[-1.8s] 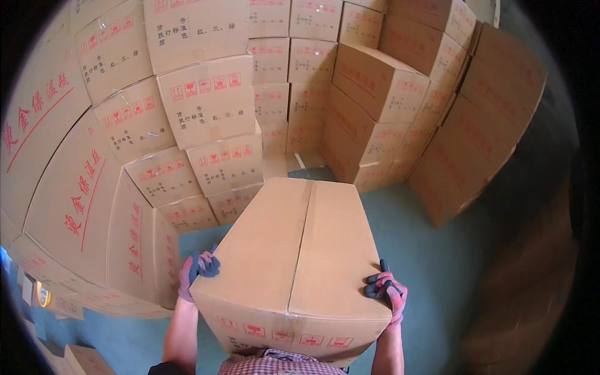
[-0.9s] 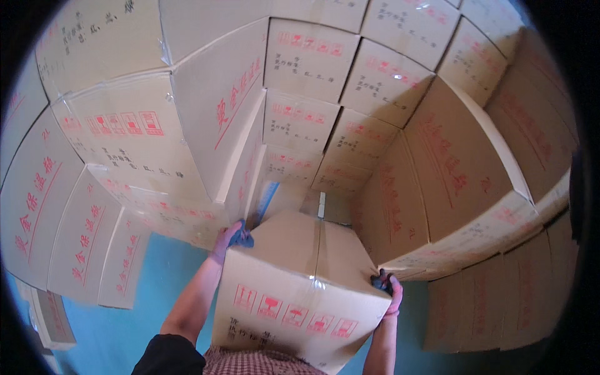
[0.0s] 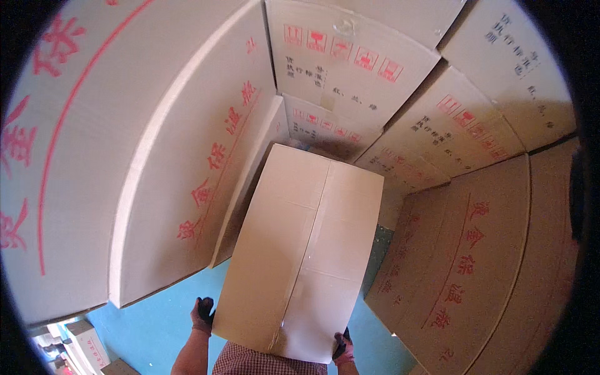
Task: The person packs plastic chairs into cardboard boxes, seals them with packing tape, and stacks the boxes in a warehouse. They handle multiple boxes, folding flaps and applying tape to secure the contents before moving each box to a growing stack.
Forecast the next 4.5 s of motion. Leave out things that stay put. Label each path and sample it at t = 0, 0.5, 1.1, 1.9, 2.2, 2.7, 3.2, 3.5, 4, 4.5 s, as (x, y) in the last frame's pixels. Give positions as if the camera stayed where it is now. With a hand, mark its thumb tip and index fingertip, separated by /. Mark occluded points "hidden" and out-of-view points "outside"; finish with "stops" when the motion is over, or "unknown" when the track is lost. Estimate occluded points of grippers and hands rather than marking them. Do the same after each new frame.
taped cardboard box with red print: (302, 251) (304, 251) (312, 235) (311, 206) (310, 205) (308, 199) (303, 197) (300, 207) stops
left hand: (194, 299)/(204, 300) (221, 286)/(228, 287) (229, 219)/(244, 219) (288, 211)/(272, 190) (283, 215)/(269, 191) (276, 210)/(263, 186) (279, 196)/(266, 180) (278, 318)/(269, 309) (252, 373)/(250, 364) outside
right hand: (338, 334)/(339, 326) (385, 235)/(376, 236) (385, 221)/(382, 222) (372, 193)/(379, 198) (368, 192)/(374, 195) (365, 192)/(371, 196) (362, 216)/(369, 215) (371, 326)/(369, 331) (360, 338)/(361, 328) (362, 372)/(367, 364)

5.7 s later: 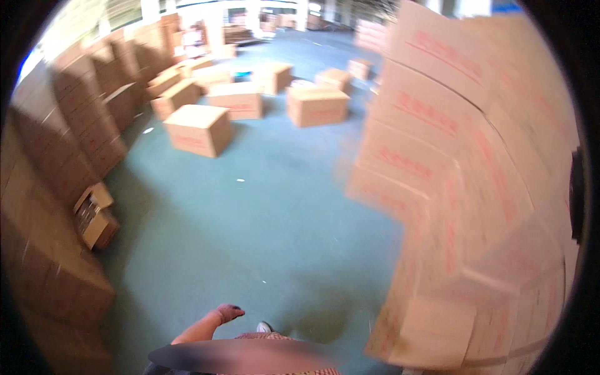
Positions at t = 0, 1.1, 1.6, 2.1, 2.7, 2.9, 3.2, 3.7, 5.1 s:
left hand: (244, 313)/(240, 313) (205, 260)/(206, 266) (175, 220)/(174, 227) (162, 177)/(163, 183) (129, 177)/(130, 181) (117, 160)/(117, 163) (125, 139)/(125, 142) (120, 141)/(119, 143) (173, 88)/(173, 90)
right hand: (399, 369)/(397, 369) (266, 183)/(267, 184) (292, 209)/(295, 206) (231, 166)/(235, 171) (176, 141)/(182, 144) (179, 148)/(183, 152) (178, 147)/(181, 151) (163, 118)/(165, 122) (182, 106)/(182, 109)

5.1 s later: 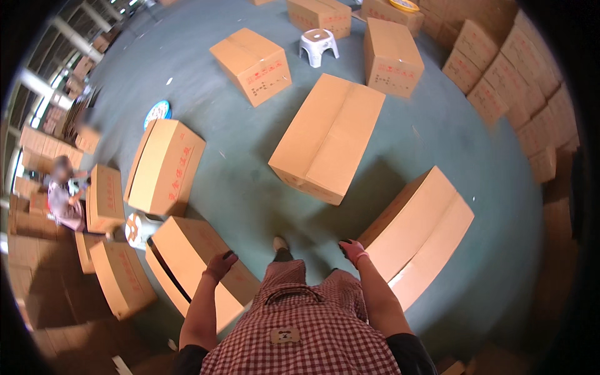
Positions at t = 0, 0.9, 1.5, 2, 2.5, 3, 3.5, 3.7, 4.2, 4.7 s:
taped cardboard box with red print: (328, 138) (328, 138) (325, 155) (321, 162) (318, 166) (328, 145) (332, 146) (311, 138) (305, 148) (317, 165)
left hand: (235, 259)/(233, 260) (309, 156)/(315, 141) (322, 181)/(329, 166) (320, 182)/(328, 167) (322, 183)/(330, 170) (319, 174)/(323, 161) (273, 160)/(268, 160) (251, 154)/(252, 158) (228, 146)/(232, 151) (258, 117)/(259, 111)
right hand: (337, 242)/(338, 243) (308, 245)/(309, 246) (283, 205)/(281, 202) (293, 204)/(294, 201) (318, 226)/(322, 227) (354, 200)/(353, 208) (352, 199)/(345, 204) (332, 191)/(328, 196) (340, 192)/(343, 201) (339, 229)/(339, 227)

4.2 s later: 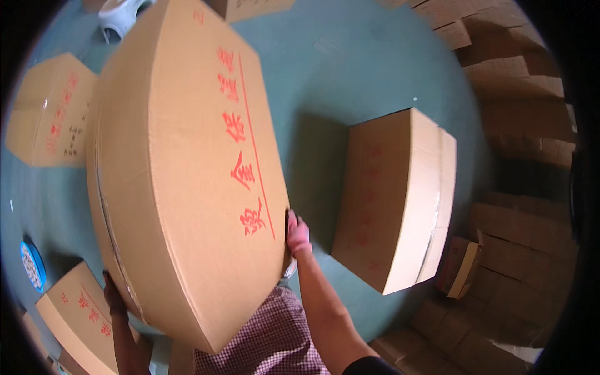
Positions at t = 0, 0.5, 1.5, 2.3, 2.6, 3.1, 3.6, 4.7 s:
taped cardboard box with red print: (187, 173) (269, 251) hidden (511, 333) (505, 316) (471, 300) (458, 298) (434, 299)
left hand: (104, 275)/(112, 268) (99, 325)/(83, 295) unknown
right hand: (290, 214)/(296, 215) (350, 291)/(341, 281) (515, 355)/(502, 355) (489, 350)/(486, 346) (490, 332)/(488, 328) (456, 322)/(457, 311) (457, 326)/(454, 313) (416, 342)/(410, 336)

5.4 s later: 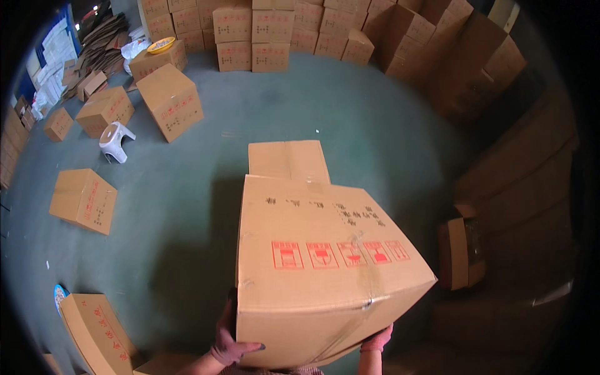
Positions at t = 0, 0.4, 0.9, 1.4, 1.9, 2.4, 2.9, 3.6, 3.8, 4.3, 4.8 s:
taped cardboard box with red print: (323, 272) (319, 244) (309, 182) (306, 128) (304, 102) (309, 84) (317, 67) (348, 47) (350, 45) (356, 40) (374, 37)
cardboard box with shiny tape: (288, 161) (288, 161) (296, 112) (322, 80) hidden hidden hidden hidden hidden hidden hidden
left hand: (260, 346)/(244, 306) (254, 305)/(244, 267) (248, 204)/(232, 182) (264, 99)/(257, 95) (271, 75)/(269, 74) (246, 89)/(246, 94) (260, 63)/(267, 68) outside outside outside outside/(374, 4)
right hand: (391, 320)/(383, 310) (398, 294)/(386, 283) (384, 212)/(372, 207) (348, 167)/(353, 167) (347, 107)/(350, 111) (353, 123)/(351, 126) (361, 95)/(357, 96) (385, 20)/(383, 23) (386, 20)/(383, 22) (380, 18)/(377, 20) (371, 21)/(369, 24)

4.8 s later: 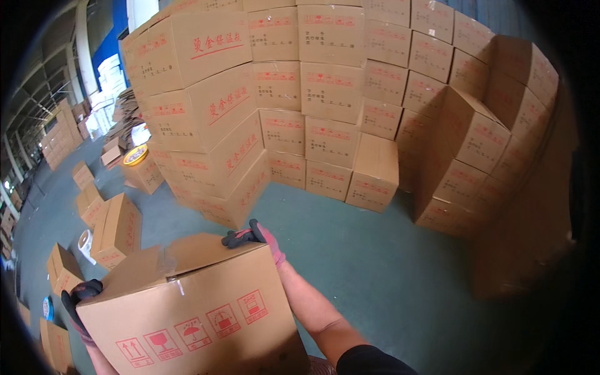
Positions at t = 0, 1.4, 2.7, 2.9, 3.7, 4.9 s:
taped cardboard box with red print: (192, 314) (429, 135) (391, 109) (391, 110) (388, 120) (388, 120)
left hand: (64, 283)/(82, 286) (341, 124)/(356, 133) (377, 124)/(373, 125) (379, 131)/(374, 131) (370, 159)/(365, 161) (372, 156)/(369, 162)
right hand: (254, 223)/(239, 239) (463, 155)/(456, 164) (406, 138)/(407, 141) (408, 138)/(409, 140) (426, 144)/(423, 145) (398, 151)/(396, 155)

